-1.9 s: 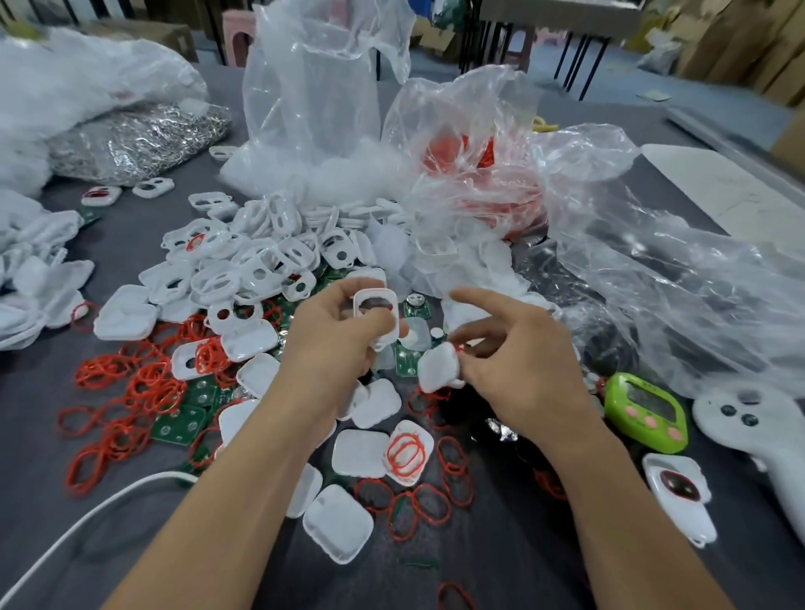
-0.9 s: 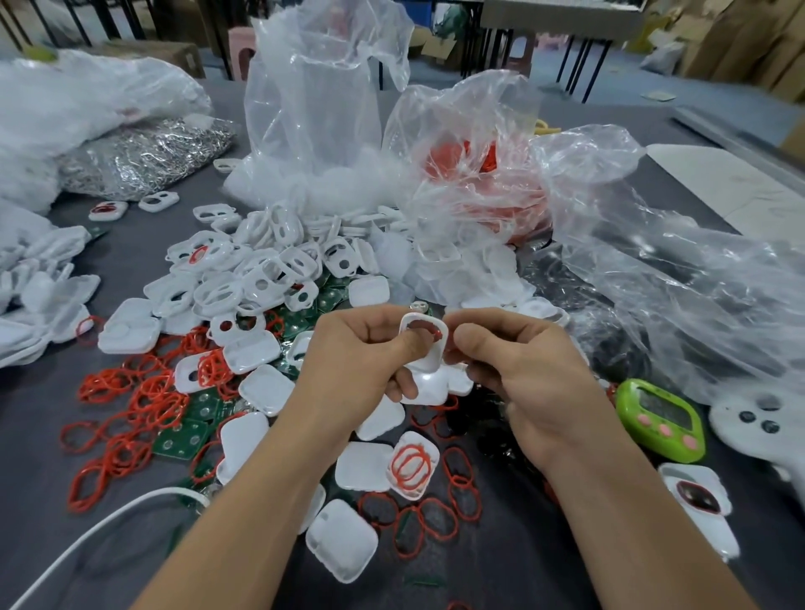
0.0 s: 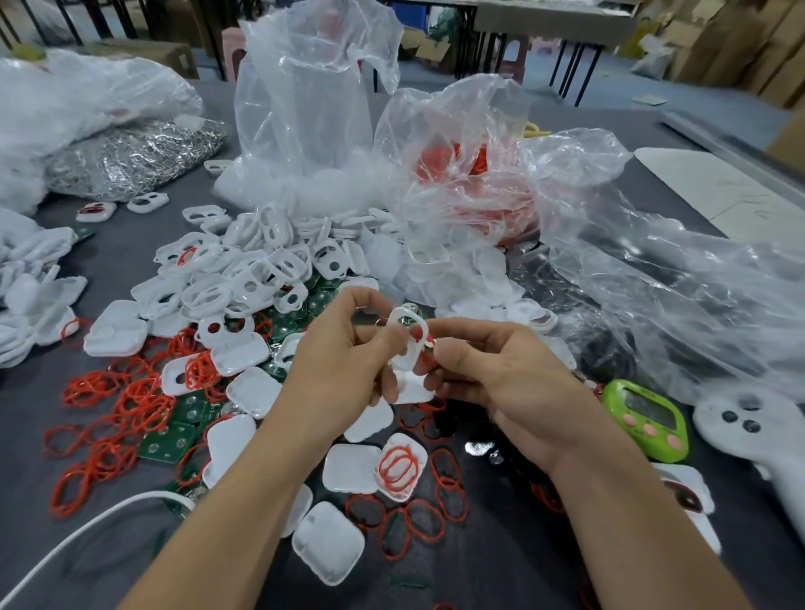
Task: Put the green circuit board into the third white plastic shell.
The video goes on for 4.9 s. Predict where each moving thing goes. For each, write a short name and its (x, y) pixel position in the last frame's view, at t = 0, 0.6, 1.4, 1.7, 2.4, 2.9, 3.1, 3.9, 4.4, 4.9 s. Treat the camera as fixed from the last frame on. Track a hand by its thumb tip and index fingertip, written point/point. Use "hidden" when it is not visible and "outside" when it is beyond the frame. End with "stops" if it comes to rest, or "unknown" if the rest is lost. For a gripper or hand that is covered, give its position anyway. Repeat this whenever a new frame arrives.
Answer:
white plastic front shell with cutouts: (406, 337) (417, 333) (423, 341) (431, 344) (426, 357) (421, 337) (426, 332) (422, 338) (390, 336) (419, 348)
red rubber ring: (425, 342) (433, 340) (432, 336) (432, 334) (425, 346) (421, 328) (430, 326) (424, 326) (392, 322) hidden
left hand: (402, 323)/(393, 316) (426, 345)/(422, 303) (427, 344)/(441, 309) (430, 339)/(446, 334) (408, 354)/(436, 343) (422, 328)/(438, 308) (434, 337)/(438, 312) (426, 325)/(438, 305) (394, 314)/(403, 316) (420, 333)/(444, 323)
right hand: (429, 348)/(413, 339) (432, 343)/(427, 327) (424, 328)/(433, 335) (438, 328)/(439, 314) (429, 339)/(430, 321) (423, 337)/(423, 323) (436, 328)/(432, 319) (429, 323)/(422, 325) (478, 428)/(481, 410) (455, 335)/(445, 344)

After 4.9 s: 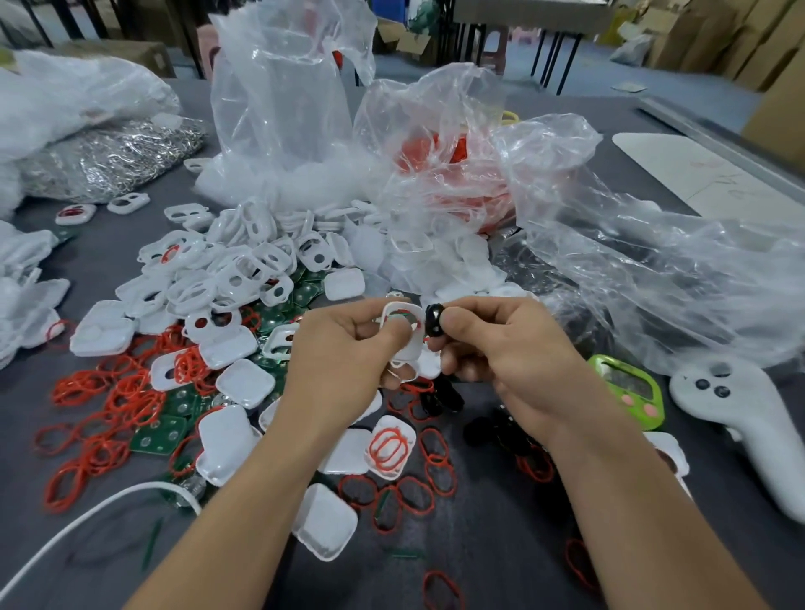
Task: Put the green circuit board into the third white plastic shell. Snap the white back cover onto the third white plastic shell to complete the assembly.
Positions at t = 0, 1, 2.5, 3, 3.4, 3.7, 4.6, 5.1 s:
white plastic front shell with cutouts: (402, 332) (399, 329) (415, 331) (406, 332) (396, 328) (407, 325) (399, 334) (351, 316)
black oval lens: (434, 319) (450, 331) (412, 323) (403, 319) (400, 317) (412, 310) (400, 316) (351, 302)
left hand: (403, 318)/(425, 306) (397, 334)/(418, 305) (403, 331)/(426, 310) (391, 321)/(427, 319) (400, 313)/(413, 312) (434, 324)/(419, 276) (420, 318)/(419, 302) (355, 312)/(358, 300)
right hand: (437, 318)/(427, 327) (444, 341)/(444, 312) (412, 310)/(430, 327) (407, 318)/(414, 321) (407, 308)/(399, 324) (409, 315)/(402, 309) (415, 309)/(392, 321) (454, 305)/(434, 297)

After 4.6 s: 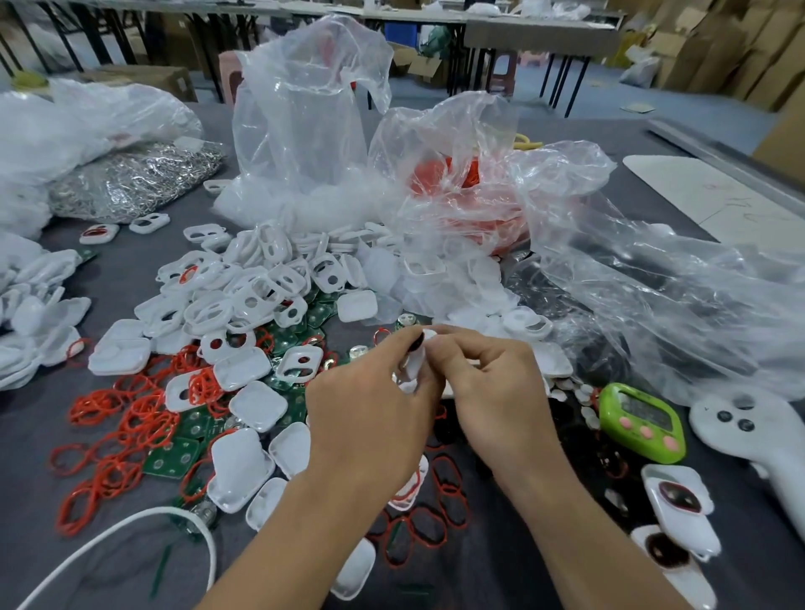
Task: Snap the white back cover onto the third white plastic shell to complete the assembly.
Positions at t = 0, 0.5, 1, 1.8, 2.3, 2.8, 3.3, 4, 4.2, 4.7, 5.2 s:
white plastic front shell with cutouts: (414, 360) (365, 339) (357, 337) (359, 336) (384, 341) (398, 328) (412, 326) (417, 334) (415, 339) (411, 343) (413, 346)
black oval lens: (415, 342) (365, 326) (355, 323) (357, 323) (373, 322) (390, 320) (402, 324) (406, 329) (404, 332) stops
left hand: (435, 344)/(434, 328) (368, 336)/(372, 323) (358, 328)/(359, 316) (360, 330)/(359, 322) (382, 329)/(370, 331) (394, 325)/(381, 328) (406, 331)/(394, 328) (409, 333)/(404, 323) (407, 336)/(430, 322) (397, 337)/(421, 324) (400, 335)/(424, 327)
right hand: (430, 334)/(407, 347) (468, 330)/(449, 322) (431, 317)/(406, 315) (419, 336)/(420, 333) (405, 336)/(406, 343) (407, 331)/(405, 340) (419, 320)/(430, 334) (419, 329)/(432, 341) (416, 337)/(433, 340) (423, 334)/(419, 342) (411, 336)/(416, 345)

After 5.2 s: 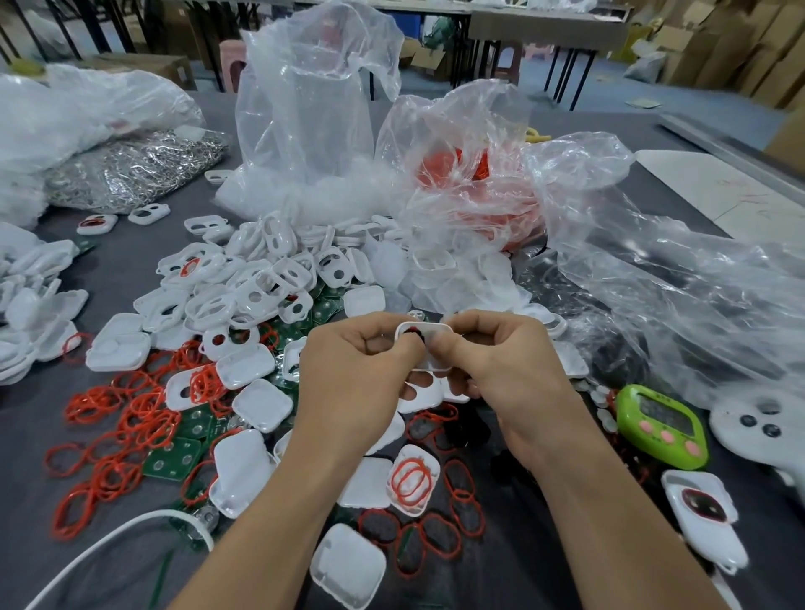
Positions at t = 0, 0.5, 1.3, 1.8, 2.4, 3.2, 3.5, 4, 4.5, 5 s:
white plastic front shell with cutouts: (425, 345) (427, 348) (436, 326) (434, 323) (416, 320) (421, 325) (421, 324) (419, 329) (427, 340) (433, 351)
black oval lens: (414, 336) (415, 338) (427, 324) (422, 316) (410, 312) (416, 315) (416, 315) (416, 319) (423, 327) (434, 337)
small white round button: hidden hidden (448, 335) (447, 332) (423, 332) (426, 338) (425, 337) (422, 343) hidden hidden
translucent plastic insert: hidden hidden hidden hidden hidden hidden (477, 320) (471, 317) (447, 343) (436, 352)
left hand: (412, 333)/(437, 325) (414, 334)/(442, 322) (441, 355)/(444, 296) (436, 334)/(447, 299) (404, 317)/(431, 290) (410, 322)/(438, 293) (410, 324)/(438, 294) (410, 322)/(438, 295) (417, 328)/(456, 318) (422, 331)/(455, 333)
right hand: (423, 334)/(429, 344) (430, 337)/(429, 339) (435, 337)/(446, 342) (475, 283)/(466, 327) (544, 351)/(529, 309) (573, 326)/(544, 308) (511, 304)/(502, 293) (481, 311)/(497, 286) (456, 321)/(466, 304) (439, 321)/(448, 311)

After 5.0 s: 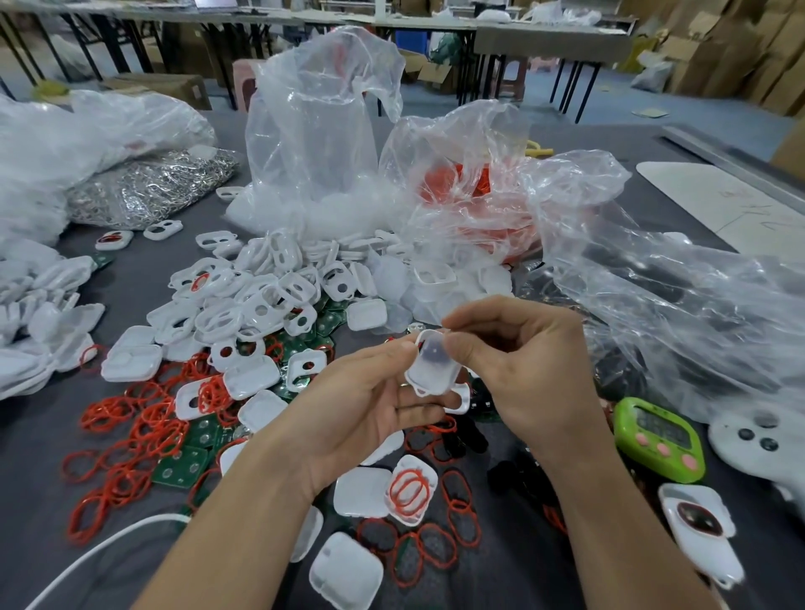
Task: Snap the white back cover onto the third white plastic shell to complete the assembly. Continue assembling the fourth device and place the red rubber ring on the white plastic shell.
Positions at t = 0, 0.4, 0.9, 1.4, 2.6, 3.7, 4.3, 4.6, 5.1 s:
white plastic front shell with cutouts: (431, 363) (432, 364) (431, 367) (421, 360) (388, 352) (382, 353) (406, 353) (407, 354) (416, 360)
black oval lens: (433, 350) (432, 349) (429, 351) (421, 347) (391, 339) hidden (404, 339) (401, 343) hidden
translucent plastic insert: (433, 365) (432, 363) (431, 367) (421, 358) (389, 353) (386, 355) (406, 353) (405, 356) hidden
green circuit board with coin battery: hidden hidden hidden hidden hidden (438, 361) (452, 327) (426, 344) (416, 352)
left hand: (420, 344)/(453, 346) (416, 352)/(456, 344) (420, 353)/(457, 344) (424, 363)/(449, 348) (390, 338)/(408, 332) (379, 340)/(395, 335) (396, 334)/(423, 325) (390, 332)/(421, 323) (399, 338)/(428, 332)
right hand: (436, 334)/(443, 325) (433, 334)/(439, 322) (428, 341)/(429, 323) (485, 306)/(475, 300) (443, 334)/(413, 326) (447, 362)/(439, 349) (459, 320)/(461, 322) (434, 331)/(432, 333) (426, 338)/(423, 335)

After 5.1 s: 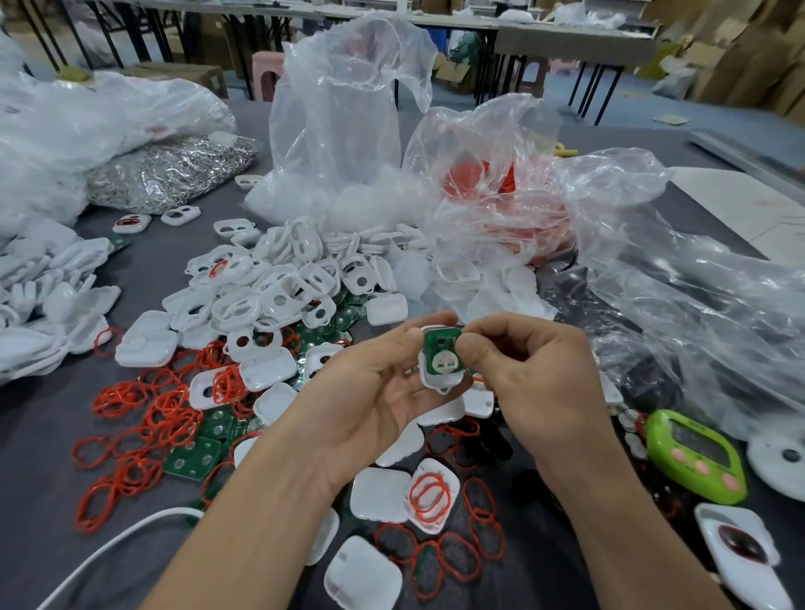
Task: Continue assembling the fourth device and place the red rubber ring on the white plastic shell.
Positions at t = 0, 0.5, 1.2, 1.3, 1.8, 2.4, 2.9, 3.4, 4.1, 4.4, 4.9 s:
left hand: (424, 335)/(454, 330) (427, 337)/(457, 333) (423, 333)/(460, 331) (423, 328)/(462, 328) (425, 329)/(461, 328) (428, 331)/(465, 332) (428, 333)/(465, 331) (428, 329)/(464, 328) (454, 364)/(475, 338) (457, 371)/(472, 338) (441, 364)/(464, 333)
right hand: (453, 336)/(452, 334) (453, 340)/(464, 347) (436, 374)/(438, 352) (440, 370)/(442, 353) (436, 378)/(439, 349) (439, 376)/(441, 350) (441, 378)/(442, 356) (472, 334)/(465, 324) (451, 351)/(442, 331) (448, 355)/(441, 337) (480, 356)/(467, 335)

